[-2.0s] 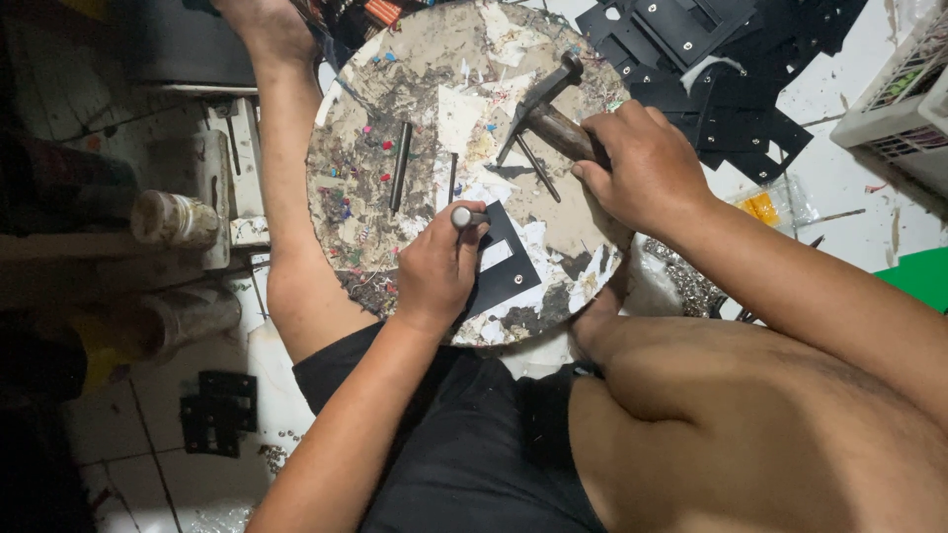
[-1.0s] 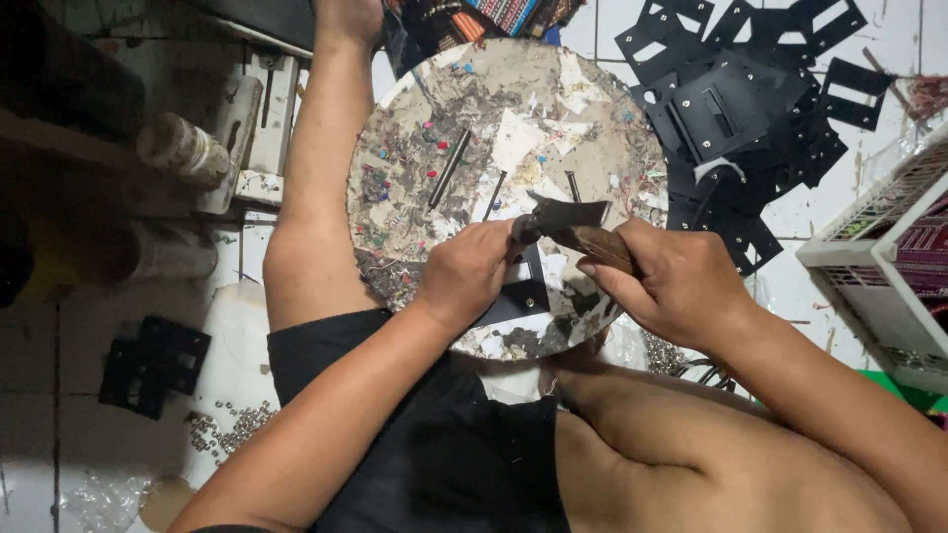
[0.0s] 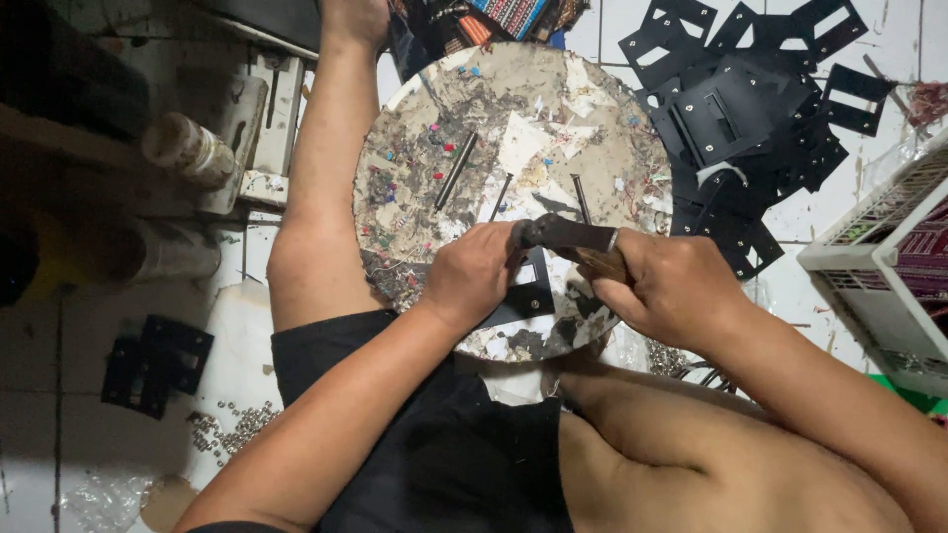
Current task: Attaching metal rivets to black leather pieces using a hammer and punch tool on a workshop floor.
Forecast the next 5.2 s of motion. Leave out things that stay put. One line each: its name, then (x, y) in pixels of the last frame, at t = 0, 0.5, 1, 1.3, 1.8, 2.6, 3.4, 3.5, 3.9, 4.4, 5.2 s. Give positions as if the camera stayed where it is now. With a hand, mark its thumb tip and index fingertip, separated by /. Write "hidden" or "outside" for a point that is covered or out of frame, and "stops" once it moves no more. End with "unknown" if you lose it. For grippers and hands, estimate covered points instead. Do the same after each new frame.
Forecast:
claw hammer with wooden handle: (595, 256) (604, 256) (622, 237) (651, 160) (638, 278) stops
metal rivet punch: hidden hidden (519, 248) (517, 250) (527, 278) (436, 219) hidden hidden hidden hidden hidden
black slotted leather piece with rivets: (523, 290) (523, 290) (523, 290) (523, 290) (567, 270) (601, 241) (528, 253) (506, 225) (512, 225) (507, 238) (496, 311)
left hand: (516, 247)/(517, 237) (514, 246)/(515, 240) (510, 250)/(513, 240) (522, 252)/(525, 240) (551, 287)/(556, 252) (454, 247)/(427, 252) (461, 244)/(471, 203) (431, 223)/(441, 191) (446, 270)/(436, 213) (507, 323)/(517, 294) (492, 309)/(476, 271)
right hand: (602, 277)/(626, 267) (601, 274)/(621, 267) (596, 260)/(616, 239) (614, 191)/(636, 176) (550, 283)/(555, 260) (671, 242)/(647, 248) (575, 282)/(555, 256) (575, 276)/(562, 238) (565, 236)/(567, 220) (535, 291)/(518, 287) (544, 339)/(491, 318)

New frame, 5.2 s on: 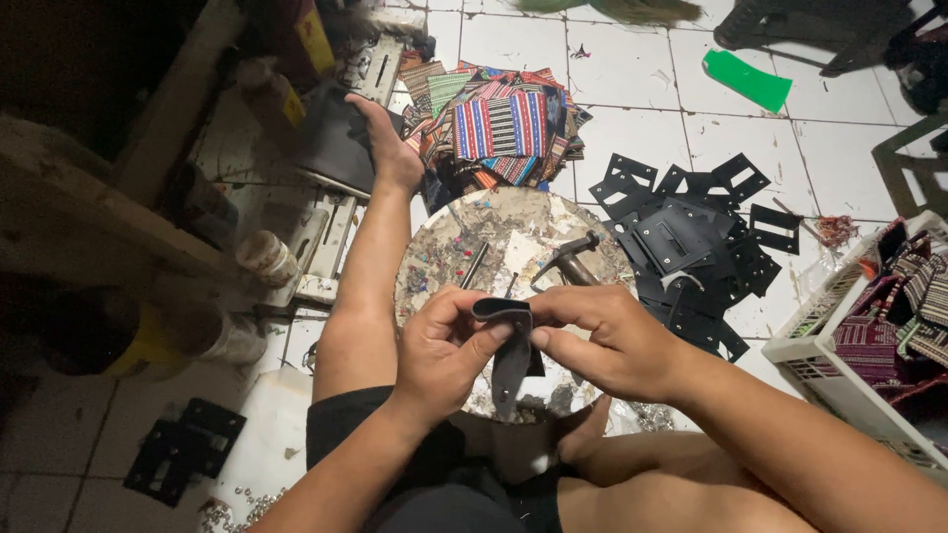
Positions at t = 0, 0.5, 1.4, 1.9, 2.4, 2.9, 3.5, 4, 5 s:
black slotted leather piece with rivets: (508, 343) (527, 344) (524, 352) (480, 307) (475, 323) (479, 328) (482, 299) (479, 281) (503, 292)
left hand: (508, 325)/(497, 304) (507, 337)/(504, 305) (497, 347)/(507, 320) (496, 338)/(497, 315) (498, 329)/(495, 308) (501, 334)/(497, 316) (440, 305)/(447, 290) (440, 306)/(454, 292) (433, 299)/(429, 299)
right hand: (540, 330)/(508, 319) (531, 336)/(521, 322) (528, 369)/(517, 327) (526, 337)/(512, 320) (523, 335)/(507, 311) (523, 332)/(518, 327) (544, 315)/(565, 290) (549, 301)/(557, 294) (563, 292)/(572, 300)

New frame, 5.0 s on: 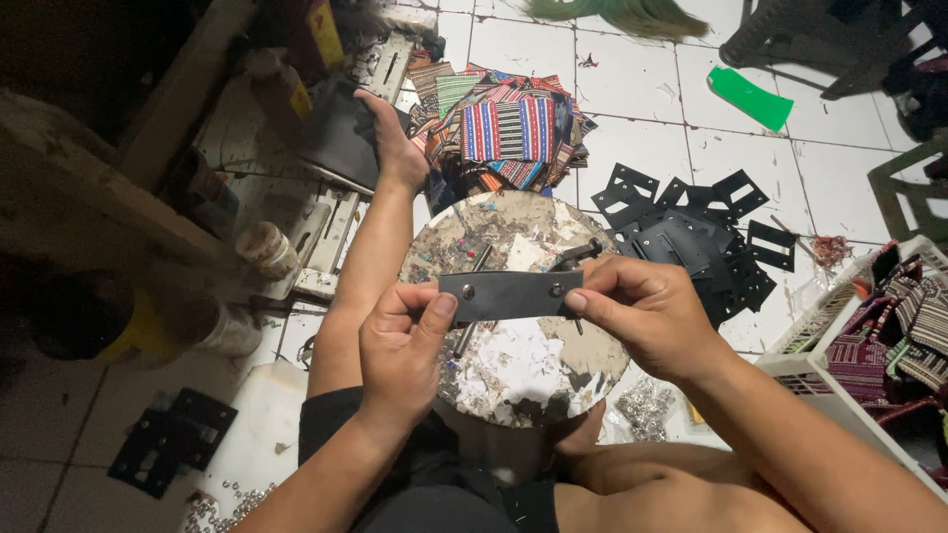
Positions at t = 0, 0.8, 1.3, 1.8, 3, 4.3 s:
black slotted leather piece with rivets: (510, 295) (517, 310) (539, 374) (509, 335) (475, 306) (504, 318)
left hand: (440, 299)/(435, 299) (455, 309)/(440, 285) (497, 347)/(498, 327) (509, 348)/(506, 336) (459, 314)/(474, 336) (472, 354)/(491, 362)
right hand: (572, 298)/(579, 306) (558, 313)/(552, 296) (551, 347)/(513, 340) (524, 364)/(507, 325) (507, 359)/(513, 328) (552, 327)/(546, 342)

